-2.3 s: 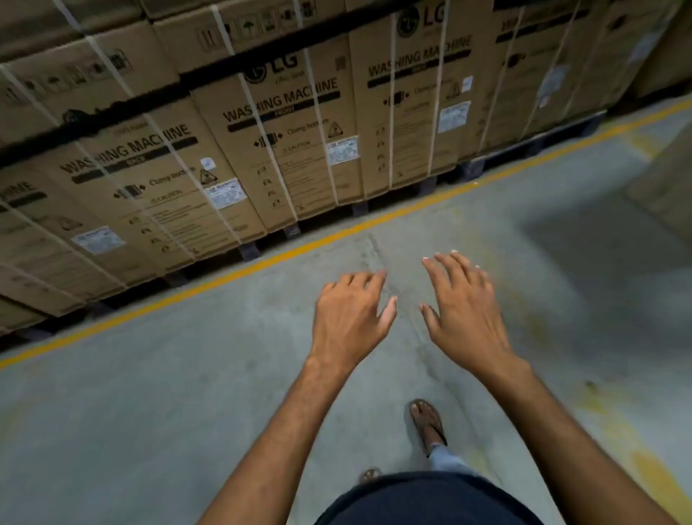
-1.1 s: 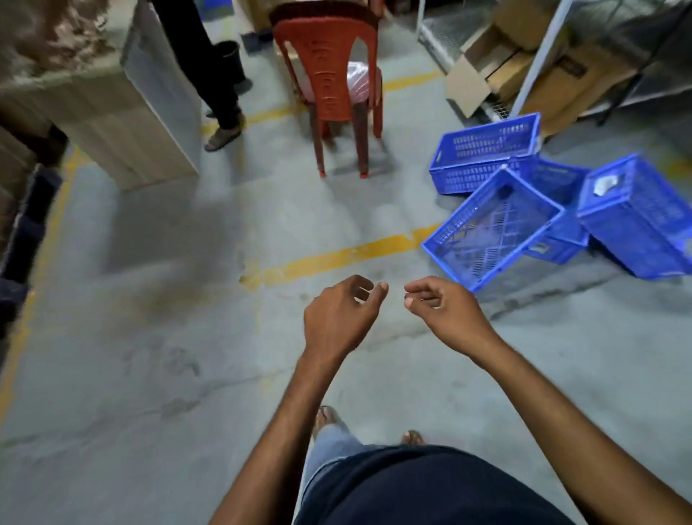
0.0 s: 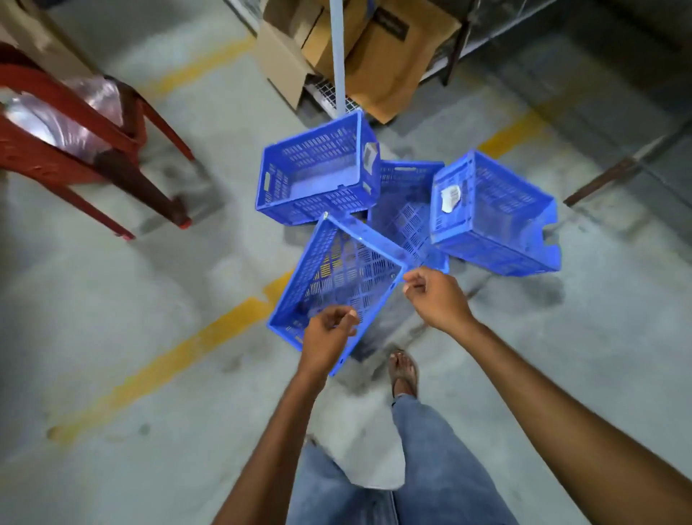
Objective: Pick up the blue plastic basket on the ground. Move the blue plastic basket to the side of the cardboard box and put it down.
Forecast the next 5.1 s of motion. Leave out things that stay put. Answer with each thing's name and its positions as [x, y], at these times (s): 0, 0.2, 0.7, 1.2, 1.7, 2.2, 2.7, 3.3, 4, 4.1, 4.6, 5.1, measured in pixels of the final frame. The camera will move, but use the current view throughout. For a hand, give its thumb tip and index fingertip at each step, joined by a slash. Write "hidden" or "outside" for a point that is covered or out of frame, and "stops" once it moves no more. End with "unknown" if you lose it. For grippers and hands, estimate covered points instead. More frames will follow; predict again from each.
blue plastic basket with lattice bottom: [337, 287] [337, 287] [352, 277] [353, 272] [309, 301] [291, 339] [249, 455] outside outside outside outside outside
left hand: [351, 316]/[351, 318] [346, 304]/[343, 303] [308, 340]/[290, 349] [274, 337]/[294, 334] [215, 344]/[220, 362] [157, 445]/[181, 471] outside outside outside outside unknown
right hand: [408, 285]/[404, 279] [384, 272]/[380, 260] [354, 271]/[346, 248] [359, 247]/[363, 234] [333, 233]/[340, 249] [306, 265]/[328, 270] [255, 375]/[267, 352] outside outside outside outside outside

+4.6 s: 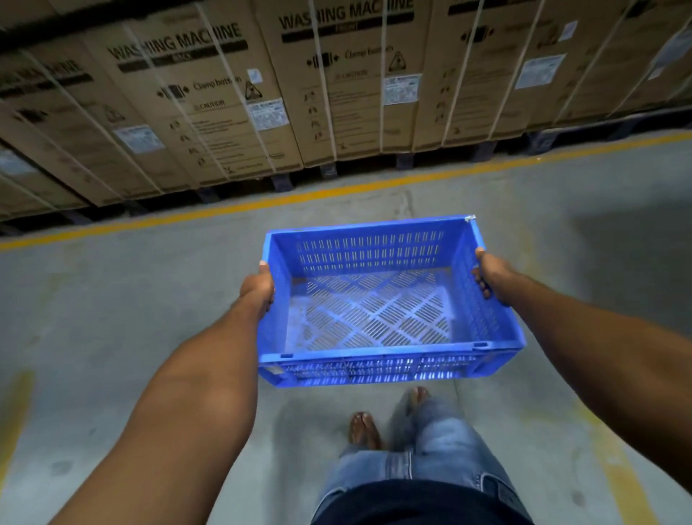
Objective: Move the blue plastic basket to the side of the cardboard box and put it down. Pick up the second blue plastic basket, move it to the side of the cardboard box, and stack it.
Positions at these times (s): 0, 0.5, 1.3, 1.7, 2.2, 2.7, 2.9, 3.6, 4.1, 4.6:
blue plastic basket with lattice bottom: [381, 303] [377, 238] [365, 217] [362, 212] stops
left hand: [263, 257]/[275, 281] [304, 222]/[296, 226] [317, 208]/[312, 210] [317, 210]/[310, 207] [317, 213]/[310, 208] [319, 213]/[310, 206] [330, 212]/[324, 205] [372, 203]/[365, 196] [435, 368]/[436, 335] outside
right hand: [476, 246]/[472, 269] [436, 209]/[444, 208] [404, 198]/[410, 194] [402, 201]/[409, 187] [403, 204]/[408, 186] [401, 205]/[406, 189] [394, 203]/[398, 196] [414, 208]/[424, 207] [470, 377]/[486, 367] outside

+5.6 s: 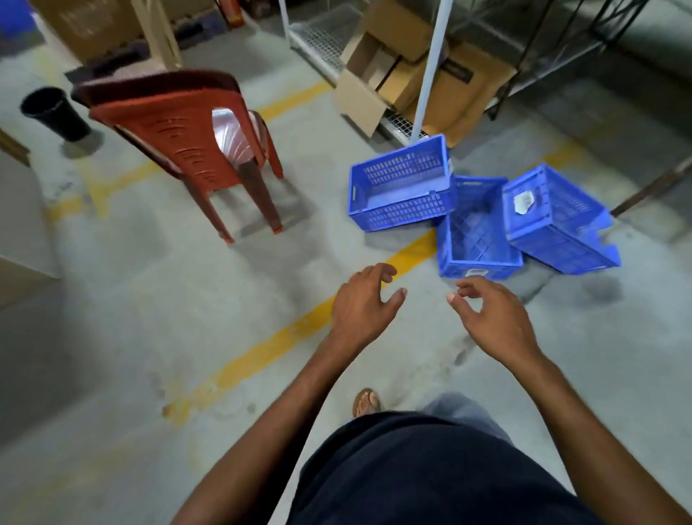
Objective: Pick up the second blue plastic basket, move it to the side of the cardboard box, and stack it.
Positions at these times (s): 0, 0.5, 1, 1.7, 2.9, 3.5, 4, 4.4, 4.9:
blue plastic basket with solid bottom: [402, 185] [402, 185] [402, 185] [403, 216] [403, 229] [387, 216] [366, 215] [344, 271] [352, 384]
left hand: [404, 286]/[395, 272] [443, 197]/[438, 192] [438, 126]/[433, 125] [359, 155]/[359, 161] [351, 142]/[356, 152] [333, 110]/[336, 134] [312, 162]/[303, 176] [314, 293]/[308, 306] outside
right hand: [453, 292]/[459, 283] [500, 194]/[501, 190] [470, 131]/[470, 126] [432, 150]/[438, 144] [453, 140]/[453, 160] [467, 99]/[465, 118] [455, 123]/[463, 131] [452, 177]/[461, 176] [430, 301]/[441, 296]

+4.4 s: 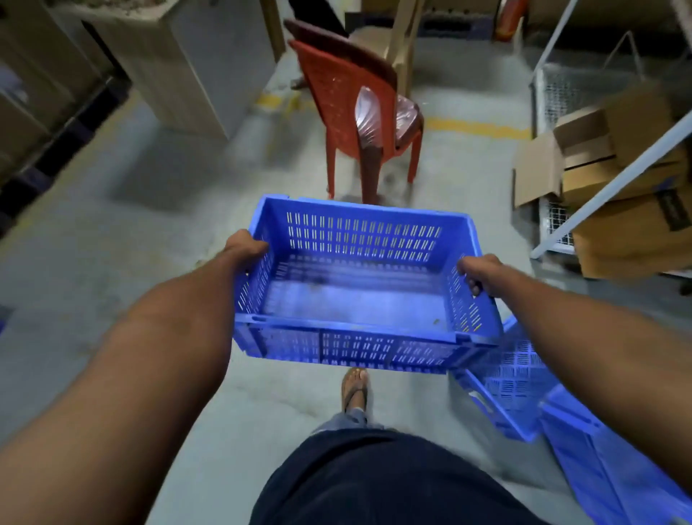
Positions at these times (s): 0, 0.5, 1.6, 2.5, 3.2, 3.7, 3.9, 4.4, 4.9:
blue plastic basket with solid bottom: [362, 284] [266, 387] outside outside outside outside outside outside outside
left hand: [258, 255]/[250, 260] [85, 446]/[88, 464] outside outside outside outside outside outside outside
right hand: [461, 276]/[466, 281] [330, 345]/[340, 350] outside outside outside outside outside outside outside

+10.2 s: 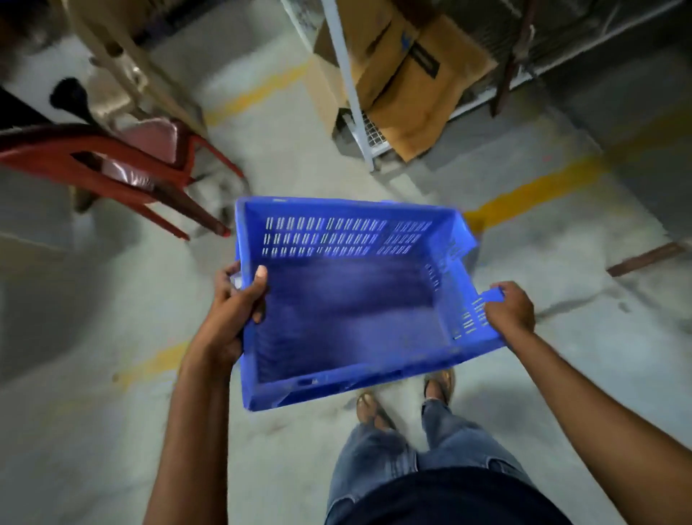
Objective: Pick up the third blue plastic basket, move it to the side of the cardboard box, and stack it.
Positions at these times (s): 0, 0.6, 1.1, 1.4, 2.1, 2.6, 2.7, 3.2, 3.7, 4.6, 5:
blue plastic basket with notched end: [362, 301] [222, 516] outside outside outside outside outside outside outside outside outside
left hand: [255, 277]/[243, 276] outside outside outside outside outside outside outside outside outside outside
right hand: [482, 311]/[484, 293] [243, 429]/[261, 444] outside outside/[41, 524] outside outside outside outside outside outside outside

